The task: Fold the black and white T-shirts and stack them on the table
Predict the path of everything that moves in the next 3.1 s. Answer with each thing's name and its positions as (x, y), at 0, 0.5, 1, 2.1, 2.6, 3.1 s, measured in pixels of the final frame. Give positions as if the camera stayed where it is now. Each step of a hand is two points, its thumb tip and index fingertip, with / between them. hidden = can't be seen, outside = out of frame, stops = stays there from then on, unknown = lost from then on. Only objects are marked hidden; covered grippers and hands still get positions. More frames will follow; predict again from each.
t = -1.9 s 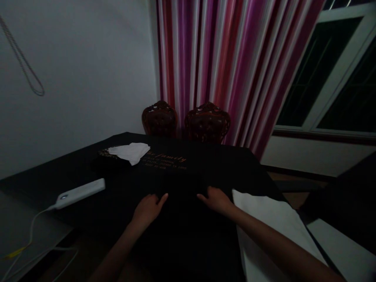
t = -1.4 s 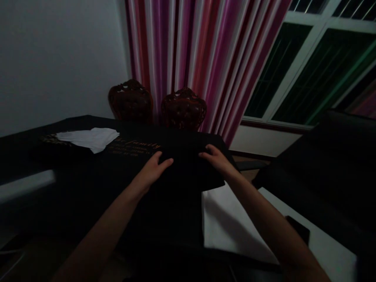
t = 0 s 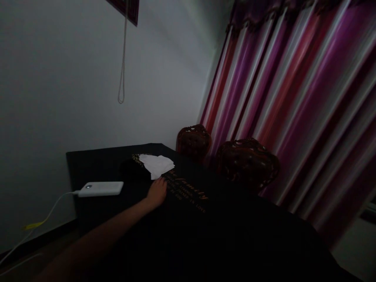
white T-shirt with round blue logo: (157, 164) (165, 168) (171, 242) (157, 258) (175, 238) (183, 228)
left hand: (166, 192)/(168, 185) (166, 186)/(171, 181) (145, 270)/(138, 272) (123, 232)/(127, 236) unknown

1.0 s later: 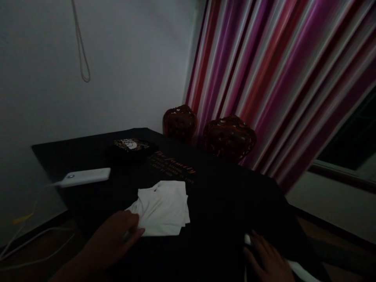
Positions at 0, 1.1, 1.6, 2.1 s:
white T-shirt with round blue logo: (163, 208) (150, 221) (167, 206) (175, 198)
left hand: (142, 232)/(137, 235) (115, 208)/(120, 210) unknown

